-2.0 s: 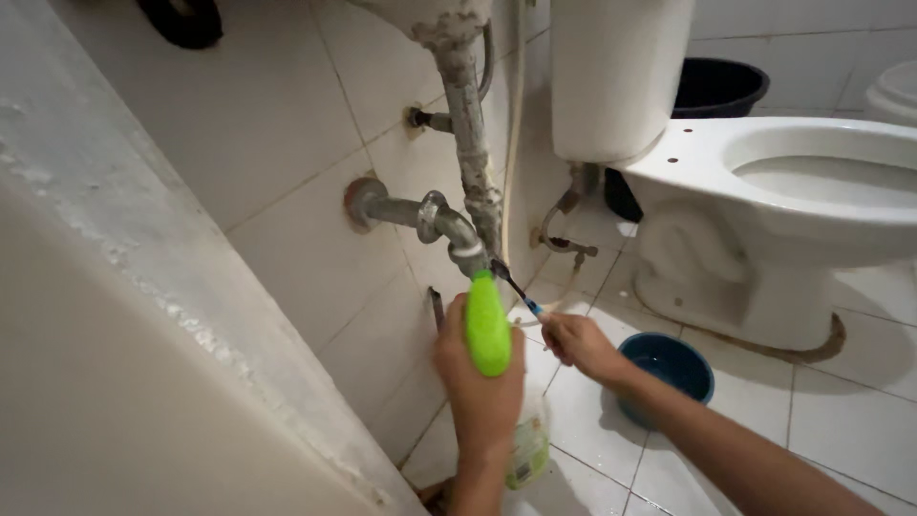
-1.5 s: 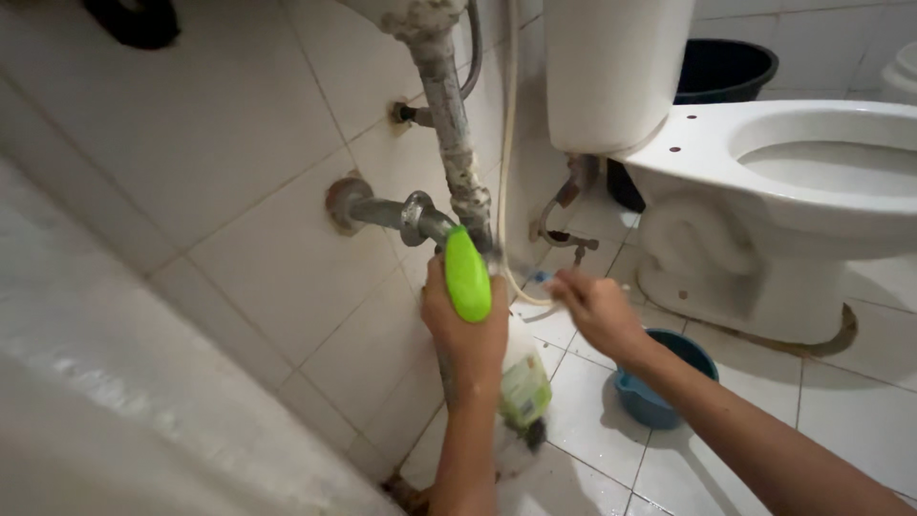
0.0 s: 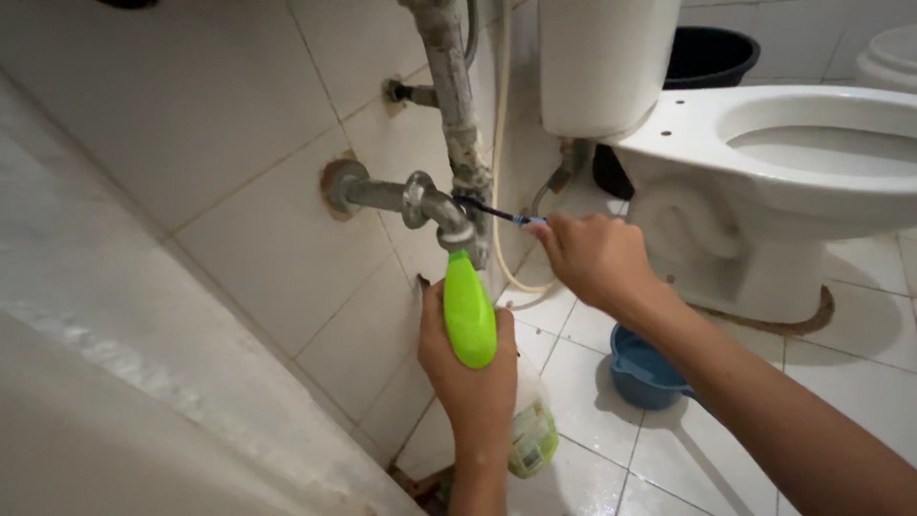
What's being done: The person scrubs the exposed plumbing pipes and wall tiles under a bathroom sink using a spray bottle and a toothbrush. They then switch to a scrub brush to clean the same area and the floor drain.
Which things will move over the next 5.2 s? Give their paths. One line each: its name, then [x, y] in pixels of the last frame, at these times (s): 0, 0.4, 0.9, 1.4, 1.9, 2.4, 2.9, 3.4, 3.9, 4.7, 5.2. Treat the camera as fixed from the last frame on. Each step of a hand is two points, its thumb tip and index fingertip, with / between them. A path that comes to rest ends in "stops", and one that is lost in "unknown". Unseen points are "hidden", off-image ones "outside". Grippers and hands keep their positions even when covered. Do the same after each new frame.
white spray bottle with green trigger head: [471, 327] [467, 327] [470, 334] [472, 338] [481, 302] [479, 283] [465, 280] [460, 275] [462, 264] [450, 270] [467, 350]
blue and black toothbrush: [524, 221] [531, 198] [498, 198] [512, 200] [531, 222] [514, 250] [507, 172] [520, 250] [522, 252] [522, 283] [546, 300]
left hand: [504, 311]/[464, 280] [497, 310]/[465, 283] [501, 315]/[464, 282] [504, 316]/[471, 283] [518, 284]/[491, 254] [513, 267]/[482, 234] [508, 266]/[467, 236] [497, 256]/[459, 228] [494, 244]/[461, 212] [477, 256]/[444, 231] [484, 329]/[454, 302]
right hand: [529, 226]/[552, 240] [554, 208]/[569, 217] [519, 208]/[527, 215] [529, 204]/[531, 208] [541, 256]/[521, 220] [527, 270]/[505, 238] [523, 196]/[493, 180] [530, 257]/[525, 282] [529, 266]/[530, 284] [529, 292]/[533, 323] [563, 311]/[569, 305]

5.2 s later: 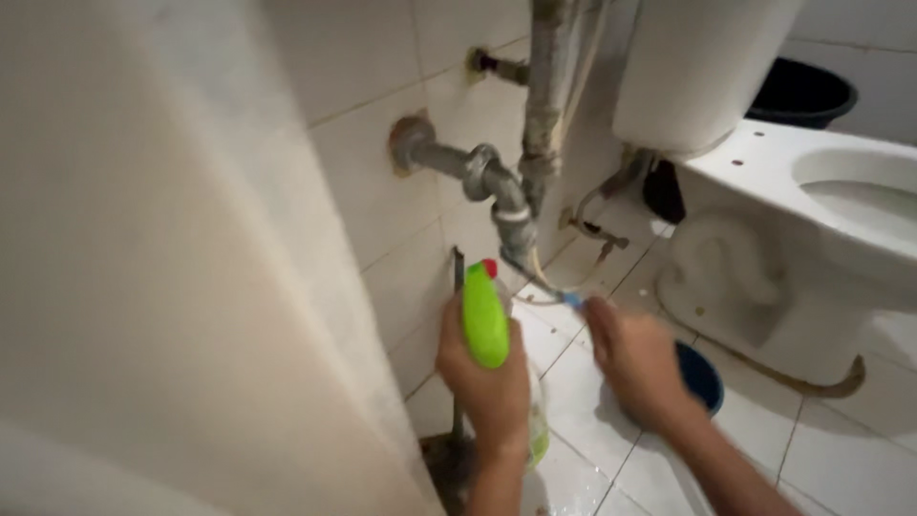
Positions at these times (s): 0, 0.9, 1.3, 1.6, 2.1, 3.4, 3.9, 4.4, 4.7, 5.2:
white spray bottle with green trigger head: [487, 330] [506, 284] [483, 292] [476, 290] [462, 304] [444, 235] [435, 259] [443, 277] [445, 276] [438, 275]
blue and black toothbrush: [570, 300] [591, 279] [557, 184] [536, 203] [533, 226] [519, 228] [414, 154] [426, 87] [400, 77] [408, 133]
left hand: [507, 313]/[483, 281] [529, 274]/[511, 253] [513, 287]/[491, 262] [498, 274]/[472, 246] [492, 294]/[476, 275] [467, 225]/[438, 210] [460, 245]/[419, 219] [469, 256]/[435, 232] [467, 259]/[433, 231] [467, 257]/[423, 227]
right hand: [585, 314]/[592, 309] [614, 298]/[621, 285] [592, 213]/[597, 218] [551, 222]/[566, 255] [546, 236]/[552, 268] [540, 237]/[534, 236] [455, 174]/[456, 150] [443, 84]/[441, 66] [423, 76]/[435, 62] [444, 113]/[452, 103]

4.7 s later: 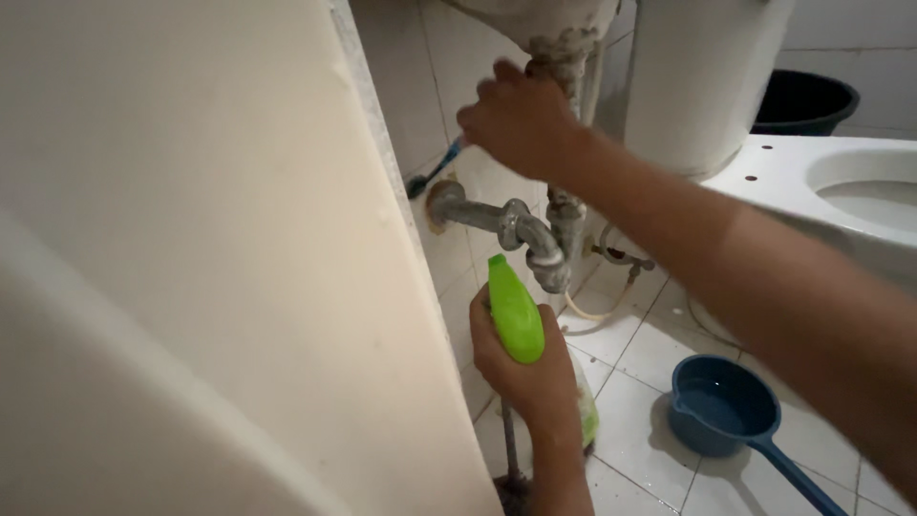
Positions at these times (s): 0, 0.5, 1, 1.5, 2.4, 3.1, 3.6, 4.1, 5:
white spray bottle with green trigger head: [519, 324] [513, 324] [500, 334] [503, 341] [507, 360] [488, 338] [495, 343] stops
blue and black toothbrush: [453, 151] [464, 196] [473, 245] [462, 232] [462, 250] [452, 236] [497, 181] hidden hidden
left hand: [537, 307]/[503, 284] [537, 305]/[495, 283] [514, 310]/[462, 289] [519, 315]/[464, 297] [513, 322]/[476, 303] [503, 309]/[450, 288] [517, 323]/[461, 296] [517, 316]/[470, 298] [520, 320]/[470, 300]
right hand: [474, 147]/[481, 133] [494, 176]/[500, 166] [479, 266]/[480, 267] [466, 253]/[460, 271] [462, 268]/[467, 274] [445, 268]/[444, 272] [534, 210]/[519, 183] [460, 223]/[478, 166] [453, 166]/[459, 159]

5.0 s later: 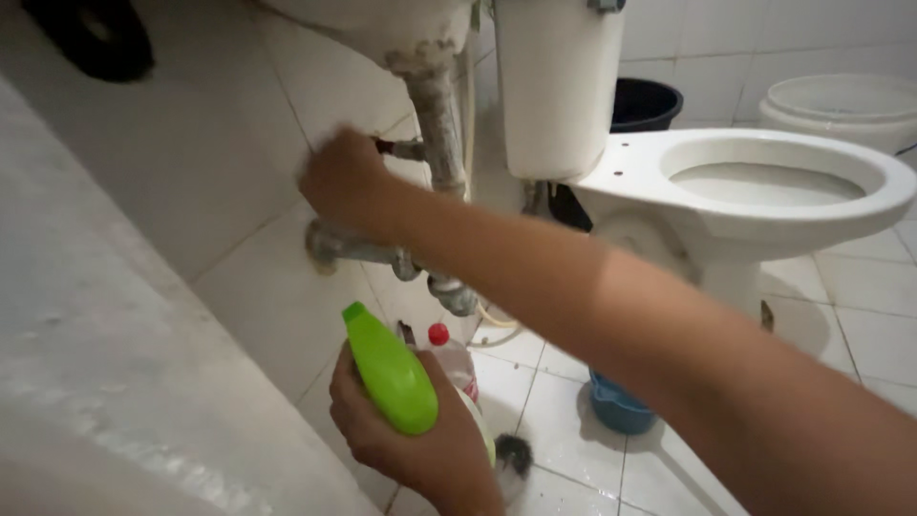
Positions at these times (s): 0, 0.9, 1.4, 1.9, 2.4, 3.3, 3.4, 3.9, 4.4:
white spray bottle with green trigger head: [396, 384] [409, 389] [425, 397] [434, 401] stops
blue and black toothbrush: hidden [382, 299] [395, 302] [380, 297] [379, 295] [382, 288] [385, 287] [378, 269] [367, 277]
left hand: [416, 351]/[357, 339] [429, 362]/[374, 347] [446, 372]/[385, 351] [453, 372]/[399, 345] [446, 364]/[393, 342] [441, 352]/[394, 343] [443, 352]/[394, 342] [441, 358]/[396, 341] [440, 348]/[390, 341]
right hand: [329, 194]/[336, 187] [394, 317]/[402, 316] [401, 314]/[395, 316] [390, 320]/[389, 322] [386, 316]/[387, 323] [390, 302]/[388, 293] [390, 296]/[385, 290] [384, 290]/[379, 262] [383, 297]/[372, 278]

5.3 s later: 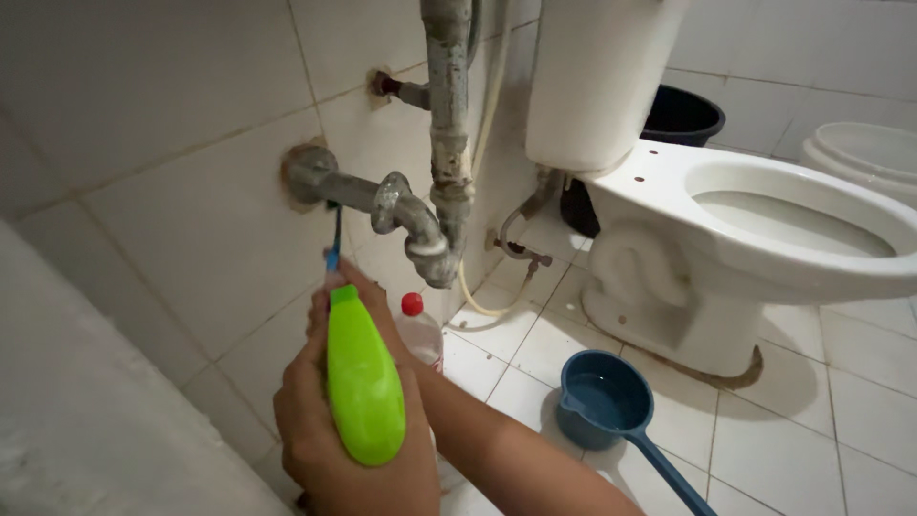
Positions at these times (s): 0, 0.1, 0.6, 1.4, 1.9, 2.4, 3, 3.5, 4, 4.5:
white spray bottle with green trigger head: [365, 396] [358, 395] [365, 387] [321, 418] [367, 426] [382, 417] [409, 302] [371, 303] [427, 325] [437, 357]
blue and black toothbrush: [334, 258] [330, 263] [314, 259] [379, 245] [438, 233] [467, 267] [482, 263] [473, 207] [490, 292] [498, 310]
left hand: [403, 351]/[333, 320] [383, 332]/[332, 322] [380, 337]/[323, 308] [394, 399]/[334, 358] [406, 409]/[346, 370] [418, 396]/[370, 360] [442, 287]/[407, 274] [403, 290]/[360, 259] [451, 318]/[422, 286] [455, 351]/[426, 321]
right hand: [328, 283]/[320, 260] [331, 265]/[329, 269] [318, 277]/[309, 266] [388, 245]/[392, 214] [468, 225]/[499, 225] [478, 269]/[504, 277] [511, 264]/[512, 254] [492, 224]/[497, 232] [501, 302]/[507, 324] [513, 320]/[518, 313]

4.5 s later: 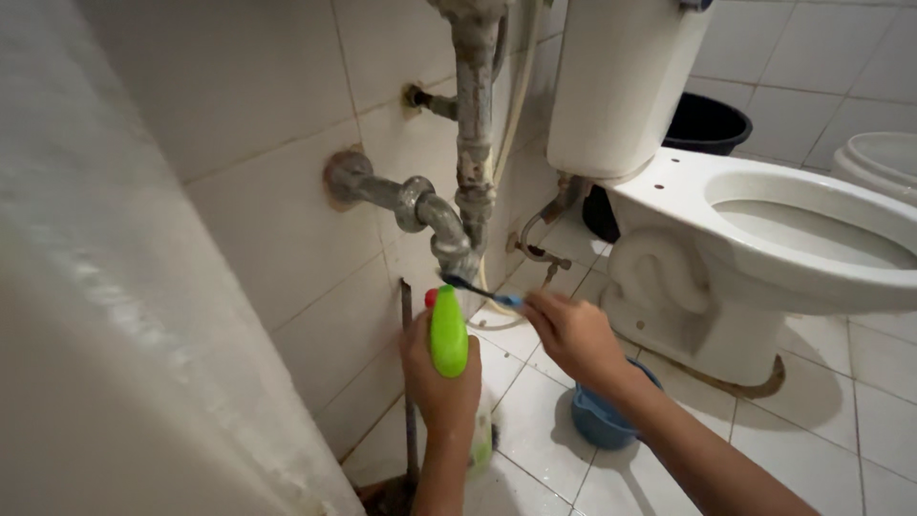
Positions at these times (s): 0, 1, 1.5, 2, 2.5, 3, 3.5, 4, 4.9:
white spray bottle with green trigger head: [450, 344] [470, 323] [510, 266] [469, 272] [484, 267] [493, 267] [497, 258] [513, 270] [503, 280]
blue and black toothbrush: [509, 302] [542, 298] [528, 294] [504, 216] [545, 200] [573, 214] [503, 241] [520, 280] [520, 264]
left hand: [467, 339]/[440, 311] [489, 324]/[466, 296] [533, 257]/[507, 228] [503, 272]/[483, 254] [513, 253]/[496, 241] [520, 257]/[499, 236] [526, 253]/[503, 232] [541, 256]/[519, 235] [529, 264]/[508, 245]
right hand: [523, 312]/[528, 305] [556, 304]/[563, 320] [534, 299]/[527, 318] [529, 230]/[527, 236] [558, 203]/[554, 200] [589, 216]/[579, 232] [520, 264]/[517, 294] [538, 293]/[515, 290] [537, 293]/[507, 262]

